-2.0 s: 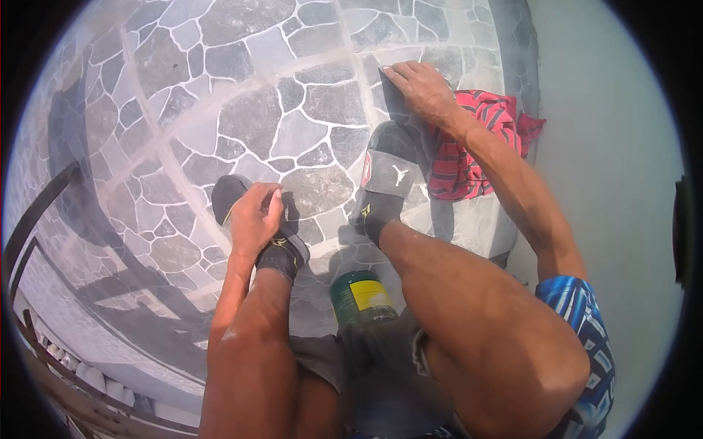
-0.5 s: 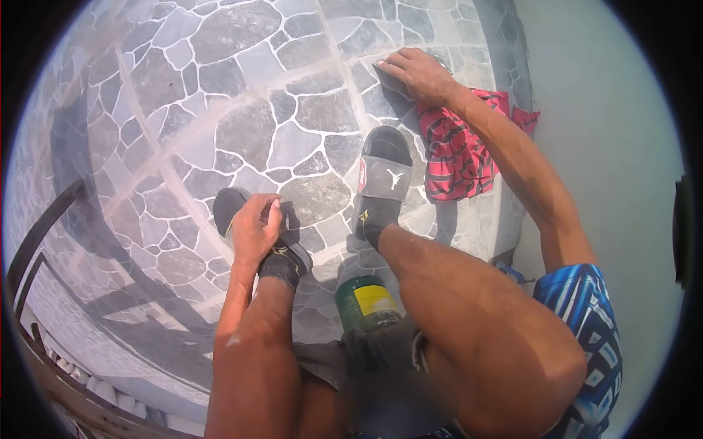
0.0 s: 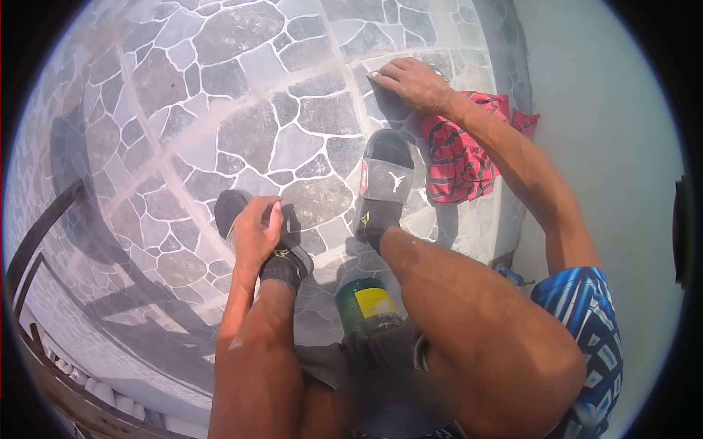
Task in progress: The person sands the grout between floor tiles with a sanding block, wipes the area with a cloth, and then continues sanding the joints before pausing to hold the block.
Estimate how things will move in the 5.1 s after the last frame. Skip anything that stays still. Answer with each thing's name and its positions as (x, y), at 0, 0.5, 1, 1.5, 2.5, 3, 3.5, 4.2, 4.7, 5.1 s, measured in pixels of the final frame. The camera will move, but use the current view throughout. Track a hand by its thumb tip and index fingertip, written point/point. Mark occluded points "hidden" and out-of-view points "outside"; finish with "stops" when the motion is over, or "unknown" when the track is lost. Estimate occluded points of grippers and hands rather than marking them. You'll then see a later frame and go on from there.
dark flat rectangular sanding block: (401, 75) (382, 73) (379, 40) (371, 32) (401, 42) (396, 85) (403, 71) (385, 75) (362, 63) (290, 200)
red cloth with dark stripes: (468, 150) (468, 150) (468, 150) (468, 150) (468, 150) (468, 150) (468, 150) (468, 150) (468, 150) (487, 145)
right hand: (394, 84)/(375, 70) (374, 84)/(356, 72) (376, 40)/(366, 35) (369, 40)/(360, 36) (400, 46)/(393, 41) (391, 93)/(381, 82) (394, 84)/(385, 71) (376, 89)/(365, 77) (356, 68)/(350, 57) (409, 138)/(425, 116)

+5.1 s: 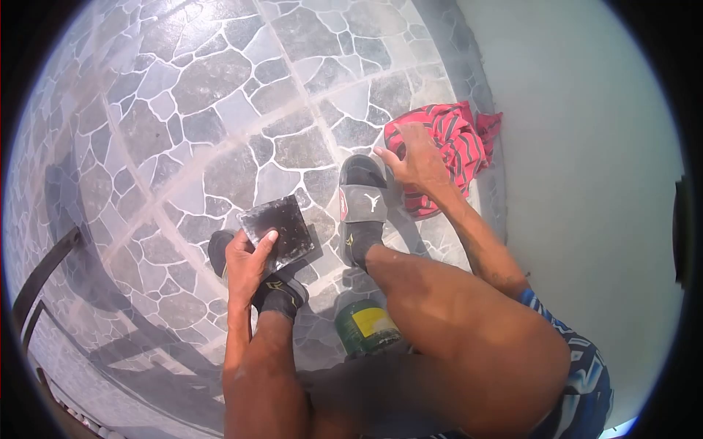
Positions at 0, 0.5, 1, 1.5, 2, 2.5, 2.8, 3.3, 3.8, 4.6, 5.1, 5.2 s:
dark flat rectangular sanding block: (276, 232) (260, 240) (124, 321) (134, 436) hidden outside outside (165, 421) (132, 390) (130, 423) stops
red cloth with dark stripes: (445, 151) (452, 128) (176, 240) (438, 74) (482, 251) (499, 259) (515, 267) (518, 302) stops
left hand: (275, 235)/(272, 224) (257, 242)/(254, 234) (114, 334)/(112, 310) outside/(128, 435) unknown
right hand: (375, 160)/(387, 137) (434, 93)/(455, 91) (201, 278)/(189, 277) (423, 116)/(434, 97) (441, 263)/(445, 261) (461, 209)/(465, 202) (458, 235)/(459, 222) (573, 117)/(563, 90) (478, 99)/(461, 58) (496, 105)/(463, 71) (491, 124)/(450, 76) (488, 125)/(447, 76)

